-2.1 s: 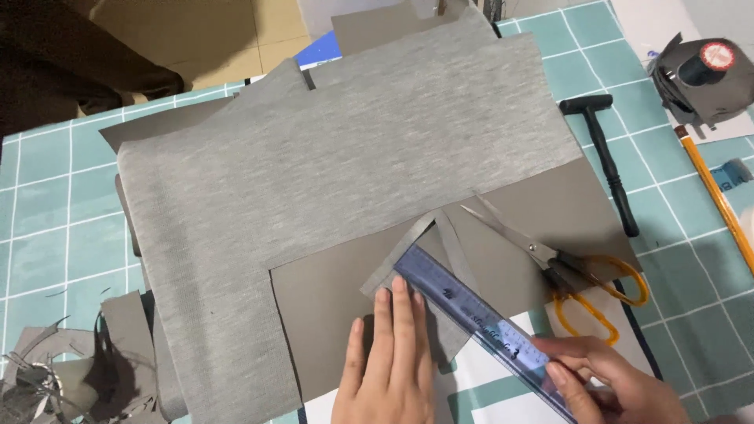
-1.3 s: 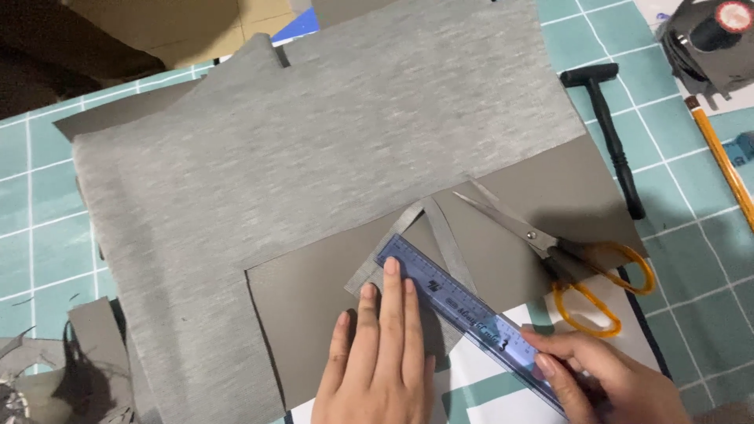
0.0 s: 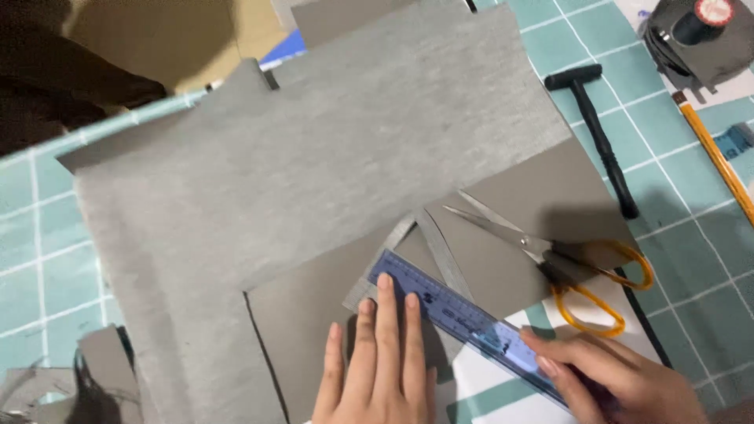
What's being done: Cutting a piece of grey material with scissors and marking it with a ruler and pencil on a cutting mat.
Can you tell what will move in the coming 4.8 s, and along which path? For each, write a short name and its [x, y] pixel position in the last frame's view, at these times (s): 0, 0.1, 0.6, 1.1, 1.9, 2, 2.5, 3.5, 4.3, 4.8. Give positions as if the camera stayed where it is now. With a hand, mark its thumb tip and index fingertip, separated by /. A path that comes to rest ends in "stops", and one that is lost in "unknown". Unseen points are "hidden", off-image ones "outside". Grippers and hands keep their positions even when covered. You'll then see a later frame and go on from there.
blue transparent ruler: [489, 336] [490, 336] [492, 335] [496, 336] [501, 338] [503, 339] [681, 199] [700, 256] stops
orange-handled scissors: [545, 252] [545, 252] [545, 252] [545, 252] [545, 252] [545, 252] [545, 252] [545, 252] [607, 281] [588, 269]
small grey fabric rectangle: [418, 312] [418, 312] [418, 312] [418, 312] [418, 312] [418, 312] [416, 306] [391, 305] [408, 315] [454, 306]
left hand: [427, 358]/[408, 294] [423, 360]/[408, 295] [423, 357]/[411, 290] [436, 355]/[414, 288] [435, 355]/[417, 291] [433, 353]/[417, 293] [411, 324]/[344, 257] [384, 339]/[353, 269] [386, 337]/[362, 294] [402, 369]/[385, 348]
right hand: [543, 357]/[522, 336] [544, 357]/[522, 335] [542, 362]/[522, 338] [546, 366]/[523, 335] [549, 364]/[525, 329] [549, 363]/[528, 330] [741, 258]/[730, 228] [592, 314]/[609, 268] [601, 318]/[602, 302] [535, 296]/[512, 313]

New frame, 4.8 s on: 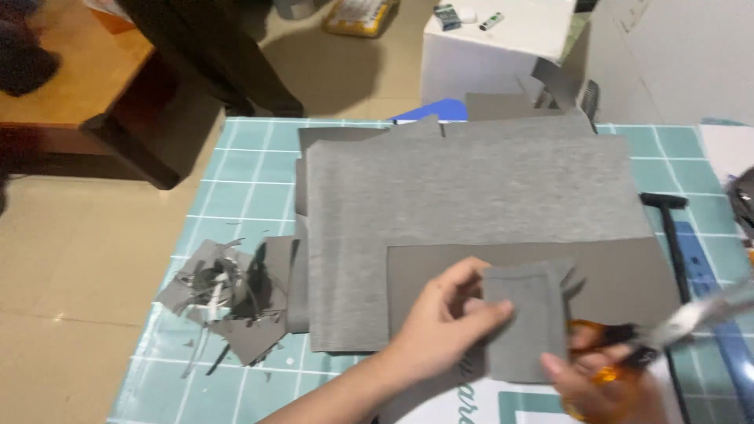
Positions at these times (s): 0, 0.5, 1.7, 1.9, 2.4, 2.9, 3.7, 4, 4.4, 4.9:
orange-handled scissors: [642, 344] [704, 339] [675, 381] [652, 412] outside [606, 421] outside outside outside outside
small grey fabric rectangle: [524, 323] [541, 338] [526, 319] [510, 313] [516, 335] [511, 345] stops
left hand: [512, 309]/[503, 294] [536, 331]/[539, 297] [522, 307]/[520, 287] [505, 291]/[511, 272] [526, 316]/[531, 289] [529, 331]/[534, 298] [526, 328]/[533, 298] [526, 325]/[534, 295] [524, 325]/[529, 295] [528, 334]/[537, 299]
right hand: [588, 352]/[565, 357] [590, 364]/[596, 347] [602, 409]/[604, 373] outside outside outside outside outside outside outside

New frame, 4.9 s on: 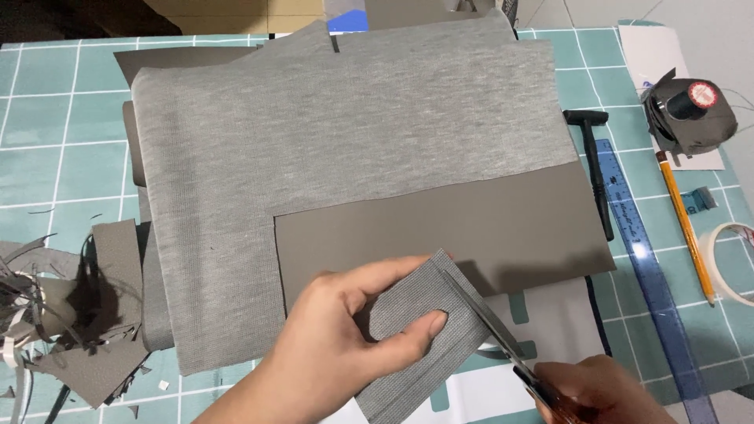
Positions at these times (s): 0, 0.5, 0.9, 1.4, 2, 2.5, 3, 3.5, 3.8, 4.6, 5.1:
orange-handled scissors: [520, 363] [517, 364] [514, 366] [531, 345] [531, 256] [538, 254] [531, 252] stops
small grey fabric rectangle: [421, 334] [425, 340] [423, 342] [417, 338] [432, 296] [476, 301] [492, 323] [502, 298] [491, 336] [477, 310] [486, 290]
left hand: [441, 322]/[451, 270] [447, 331]/[458, 277] [447, 337]/[460, 286] [441, 326]/[456, 269] [418, 296]/[427, 254] [426, 322]/[453, 353] [410, 323]/[480, 376] [424, 303]/[441, 234] [470, 346]/[454, 240] [460, 331]/[462, 257] [427, 294]/[442, 242]
right hand: [526, 414]/[511, 386] [536, 412]/[516, 390] [534, 408]/[514, 389] [538, 388]/[524, 391] [546, 301]/[561, 285] [553, 296]/[566, 272] [537, 332]/[552, 265] [526, 301]/[535, 312] [516, 305]/[507, 272] [526, 295]/[520, 296] [528, 298]/[531, 285]

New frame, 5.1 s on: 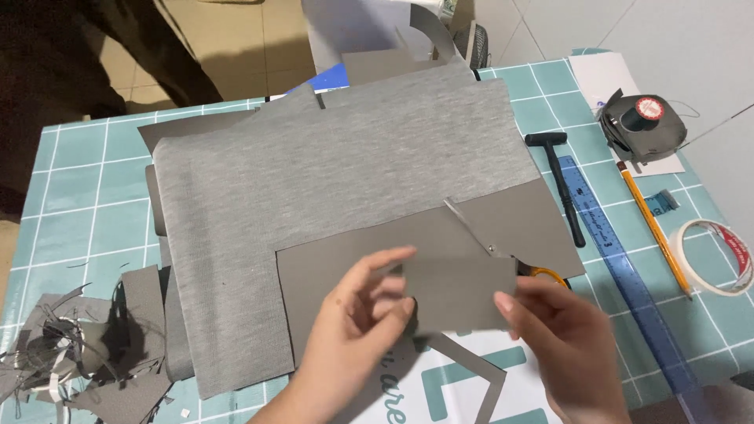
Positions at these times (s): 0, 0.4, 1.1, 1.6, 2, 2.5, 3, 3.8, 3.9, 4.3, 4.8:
small grey fabric rectangle: [459, 294] [441, 298] [386, 280] [386, 280] [386, 280] [386, 280] [392, 275] [407, 290] [410, 289] [407, 277] [407, 279]
thin L-shaped grey offcut strip: [495, 376] [495, 376] [491, 369] [390, 391] [263, 324] [146, 263] [136, 262] stops
left hand: [407, 301]/[416, 256] [409, 300]/[422, 266] [416, 336]/[430, 317] [377, 403]/[403, 365] [109, 355]/[127, 284] [127, 300]/[106, 298] [378, 294]/[359, 238] [394, 282]/[402, 270] [387, 284]/[396, 283] [354, 277]/[395, 300] [374, 262]/[381, 233]
right hand: [504, 300]/[507, 289] [443, 324]/[444, 309] [481, 363]/[490, 355] [415, 412]/[401, 405] [398, 418]/[388, 415] [451, 373]/[434, 360] [404, 299]/[421, 248] [431, 291]/[425, 266] [440, 293]/[440, 283] [462, 290]/[457, 308] [448, 272]/[454, 296]

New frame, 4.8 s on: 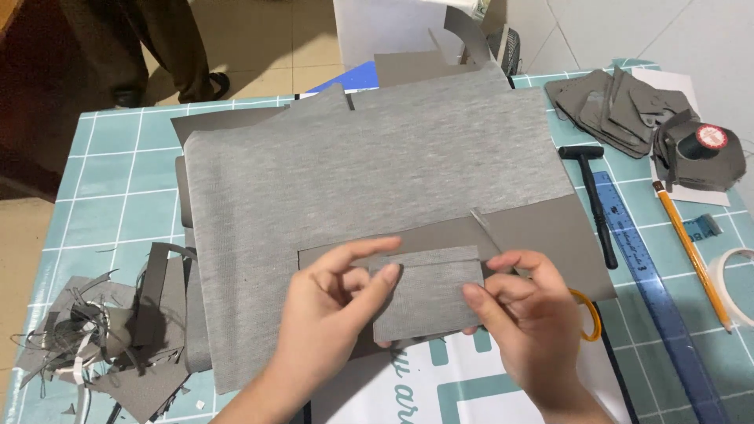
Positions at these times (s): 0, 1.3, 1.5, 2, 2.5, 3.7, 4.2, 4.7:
blue transparent ruler: [649, 287] [649, 287] [649, 287] [649, 287] [649, 287] [649, 287] [628, 271] [597, 248]
orange-handled scissors: [524, 271] [524, 271] [524, 271] [524, 271] [531, 287] [544, 287] stops
small grey fabric rectangle: [429, 293] [435, 285] [442, 286] [434, 274] stops
left hand: [398, 276]/[405, 244] [406, 284]/[394, 227] [391, 275]/[369, 213] [302, 233]/[311, 220] [317, 386]/[303, 346] [293, 355]/[294, 345] [318, 357]/[302, 348] [324, 360]/[297, 373]
right hand: [471, 288]/[476, 313] [480, 282]/[477, 291] [477, 276]/[494, 276] [551, 328]/[589, 320] [560, 335]/[586, 312] [642, 289]/[670, 281] unknown

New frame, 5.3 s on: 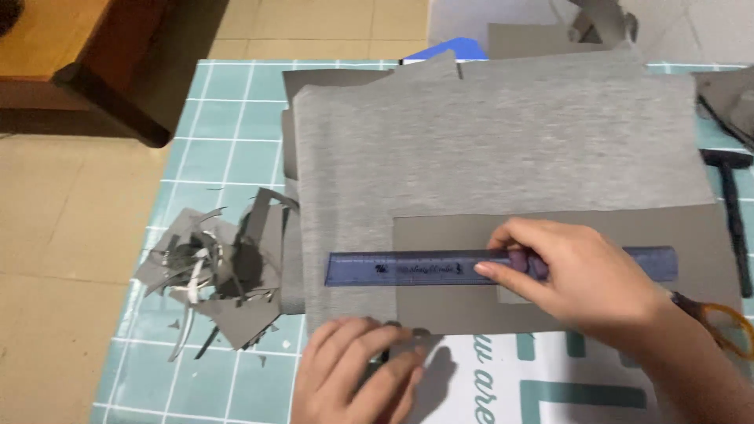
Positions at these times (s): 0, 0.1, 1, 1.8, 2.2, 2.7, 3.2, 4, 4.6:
blue transparent ruler: [501, 266] [481, 261] [392, 235] [353, 221] [345, 228] [343, 304] [359, 337] [404, 197] [373, 195]
left hand: [418, 368]/[417, 352] [388, 349]/[398, 322] [370, 341]/[350, 318] [367, 323]/[370, 319] [370, 325]/[371, 321] [334, 343]/[322, 328] [332, 317]/[307, 277] [413, 324]/[414, 302] [350, 323]/[355, 286]
right hand: [487, 274]/[503, 266] [477, 268]/[493, 262] [496, 307]/[487, 271] [497, 307]/[497, 270] [496, 313]/[499, 274] [492, 347]/[485, 312] [535, 350]/[521, 305] [493, 230]/[512, 162] [396, 237]/[404, 247]

